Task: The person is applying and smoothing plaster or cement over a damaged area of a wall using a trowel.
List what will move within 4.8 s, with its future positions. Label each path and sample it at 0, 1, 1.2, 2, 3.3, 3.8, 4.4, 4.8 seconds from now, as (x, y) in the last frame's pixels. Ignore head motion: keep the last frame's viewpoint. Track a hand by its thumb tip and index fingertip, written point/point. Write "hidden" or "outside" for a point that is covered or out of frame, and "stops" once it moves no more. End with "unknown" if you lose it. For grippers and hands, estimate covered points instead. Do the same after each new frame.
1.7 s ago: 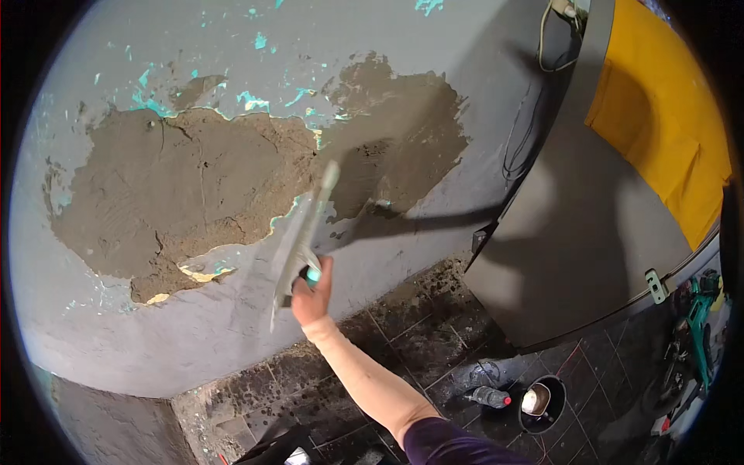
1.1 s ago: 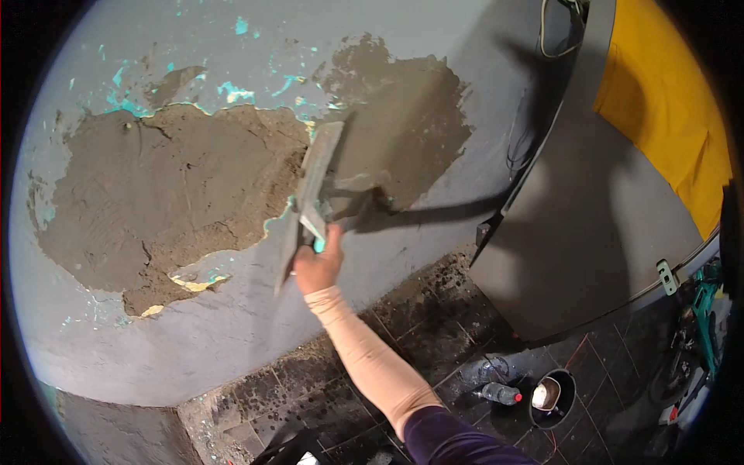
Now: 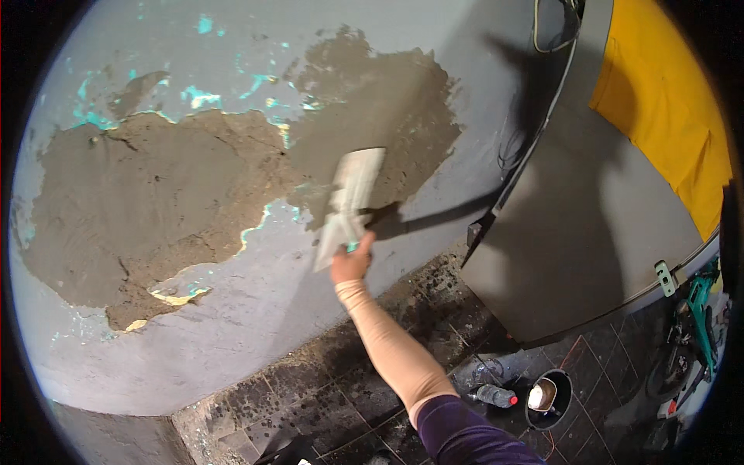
rectangular plastering float with teal handle: (350, 209) (301, 259) (399, 236) (338, 248) outside hidden hidden hidden
right hand: (346, 246)/(358, 235) (315, 311)/(319, 290) (397, 253)/(403, 245) (330, 309)/(337, 286) outside unknown

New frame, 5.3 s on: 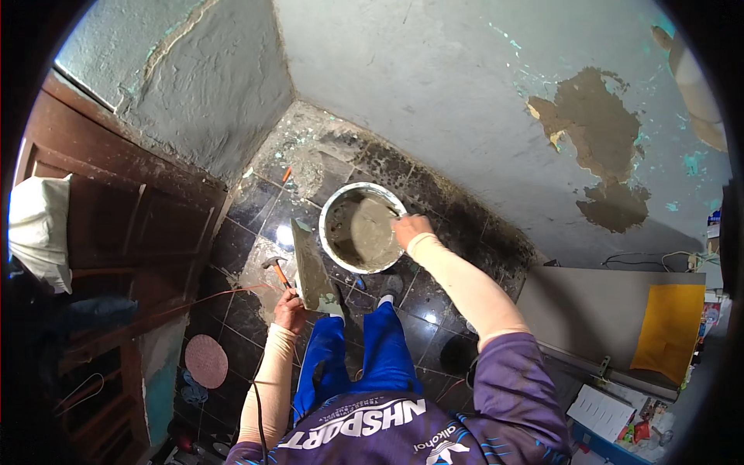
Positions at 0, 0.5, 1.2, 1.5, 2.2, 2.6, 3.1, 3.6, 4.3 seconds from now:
rectangular plastering float with teal handle: (312, 270) (313, 265) (313, 264) (306, 263) (311, 271) (318, 272) (316, 272) (298, 263) (314, 272)
pointed trowel with wooden handle: (394, 216) (390, 237) (366, 247) (361, 243) (370, 211) (371, 234) (358, 241) stops
left hand: (301, 297)/(301, 291) (307, 301)/(307, 288) (303, 291)/(303, 288) (298, 295)/(297, 286) (300, 304)/(299, 294) (305, 304)/(303, 295) (302, 299)/(301, 292) (288, 292)/(288, 281) (300, 305)/(302, 284)
right hand: (399, 226)/(402, 228) (400, 257)/(395, 248) (381, 269)/(384, 260) (367, 269)/(372, 263) (376, 225)/(378, 225) (377, 254)/(376, 245) (368, 267)/(370, 259) (375, 277)/(382, 266) (367, 256)/(367, 252)

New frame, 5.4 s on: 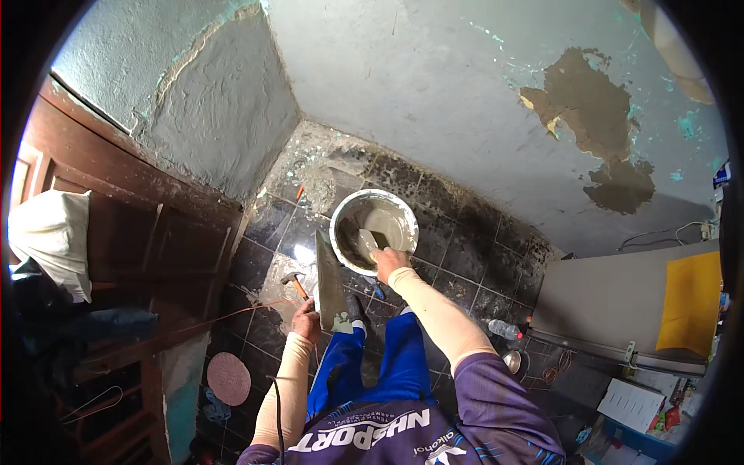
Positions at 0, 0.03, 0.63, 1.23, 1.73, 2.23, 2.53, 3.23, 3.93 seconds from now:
rectangular plastering float with teal handle: (330, 284) (330, 283) (324, 279) (320, 261) (372, 242) (388, 252) (386, 230) (379, 236) (365, 252)
pointed trowel with wooden handle: (371, 245) (369, 246) (370, 252) (391, 238) (410, 250) (427, 238) (416, 233) (411, 261) (403, 254)
left hand: (319, 317)/(320, 297) (319, 316)/(321, 297) (313, 312)/(315, 292) (313, 297)/(312, 275) (359, 275)/(364, 255) (369, 278)/(379, 268) (372, 259)/(384, 251) (368, 266)/(377, 257) (353, 268)/(360, 261)
right hand: (382, 260)/(381, 257) (382, 264)/(381, 260) (385, 278)/(389, 270) (410, 279)/(418, 270) (437, 295)/(444, 281) (456, 283)/(459, 265) (452, 292)/(450, 274) (450, 315)/(446, 296) (433, 300)/(441, 283)

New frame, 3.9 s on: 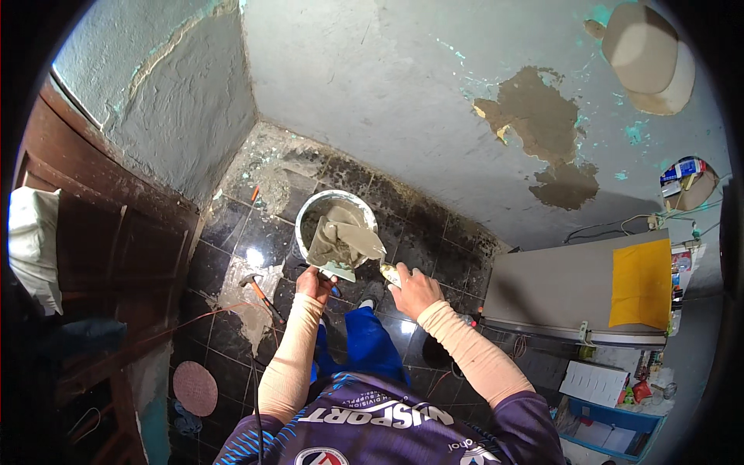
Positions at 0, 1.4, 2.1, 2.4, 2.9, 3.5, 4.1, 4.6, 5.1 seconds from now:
rectangular plastering float with teal handle: (329, 248) (320, 254) (323, 252) (308, 258) (279, 274) (262, 289) (274, 277) (274, 288) (301, 293)
pointed trowel with wooden handle: (369, 248) (356, 242) (349, 248) (345, 239) (330, 236) (349, 236) (348, 239) (335, 238) (358, 218)
left hand: (318, 264)/(325, 256) (306, 260)/(312, 260) (308, 263)/(313, 258) (289, 265)/(297, 264) (261, 283)/(269, 275) (245, 303)/(253, 291) (251, 305)/(262, 293) (265, 313)/(267, 298) (294, 319)/(292, 302)
right hand: (399, 288)/(404, 273) (384, 285)/(381, 265) (374, 286)/(367, 268) (364, 267)/(361, 258) (343, 252)/(344, 245) (357, 252)/(360, 247) (350, 256)/(351, 250) (354, 253)/(354, 249) (370, 233)/(369, 228)

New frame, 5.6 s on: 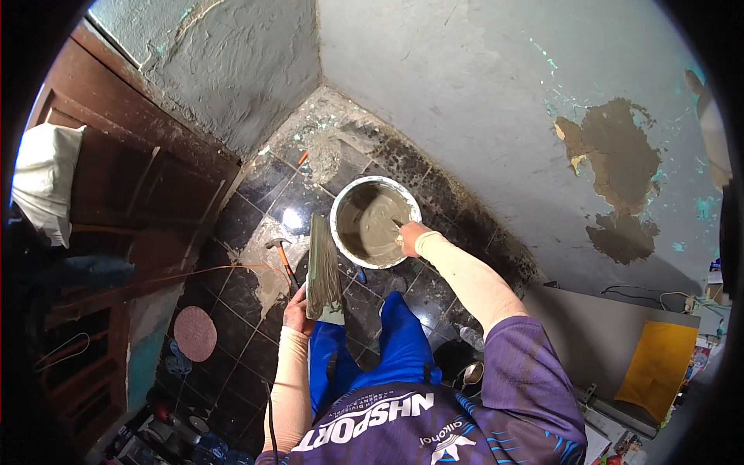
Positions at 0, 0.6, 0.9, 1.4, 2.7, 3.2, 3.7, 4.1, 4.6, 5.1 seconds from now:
rectangular plastering float with teal handle: (323, 270) (313, 257) (319, 257) (314, 251) (392, 223) (383, 222) (371, 232) (373, 236) (371, 237) (355, 228)
pointed trowel with wooden handle: (396, 229) (372, 242) (377, 242) (374, 243) (416, 244) (418, 253) (403, 256) (407, 268) (412, 279) (407, 249)
left hand: (312, 300)/(312, 279) (302, 282)/(309, 272) (306, 284)/(311, 270) (303, 281)/(305, 264) (371, 249)/(382, 240) (359, 250)/(370, 243) (348, 256)/(360, 249) (348, 257)/(360, 251) (348, 257)/(358, 252) (319, 257)/(329, 252)
right hand: (406, 246)/(407, 240) (383, 256)/(387, 253) (388, 260)/(390, 256) (392, 268)/(391, 265) (425, 303)/(437, 279) (432, 312)/(439, 287) (421, 313)/(424, 291) (419, 322)/(422, 303) (428, 331)/(430, 316) (420, 302)/(422, 278)

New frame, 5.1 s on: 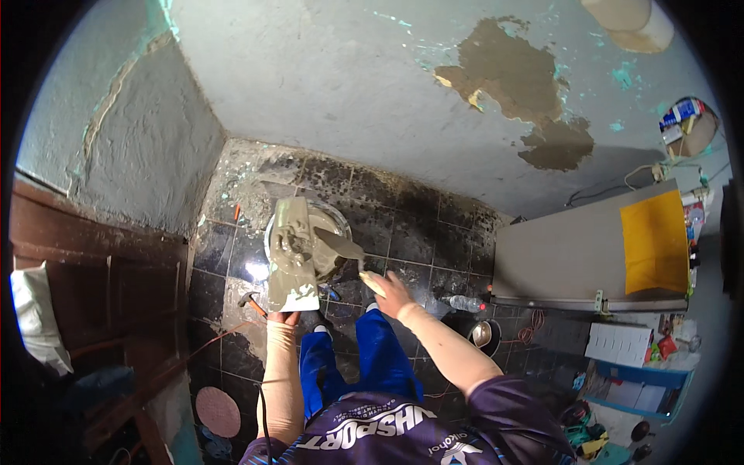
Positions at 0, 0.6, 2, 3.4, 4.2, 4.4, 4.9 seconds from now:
rectangular plastering float with teal handle: (292, 256) (286, 252) (318, 234) (461, 104) (468, 90) (464, 82) (488, 121)
pointed trowel with wooden handle: (348, 253) (328, 263) hidden (345, 231) stops
left hand: (273, 295)/(280, 287) (273, 287)/(280, 278) (282, 300)/(296, 290) (148, 348)/(155, 345) (137, 346)/(145, 343) (140, 335)/(148, 334) (161, 322)/(169, 324)
right hand: (378, 295)/(368, 273) (341, 263)/(341, 258) (329, 252)/(316, 246) (451, 108)/(452, 113) (438, 84)/(444, 103) (451, 84)/(457, 98) (487, 119)/(488, 118)

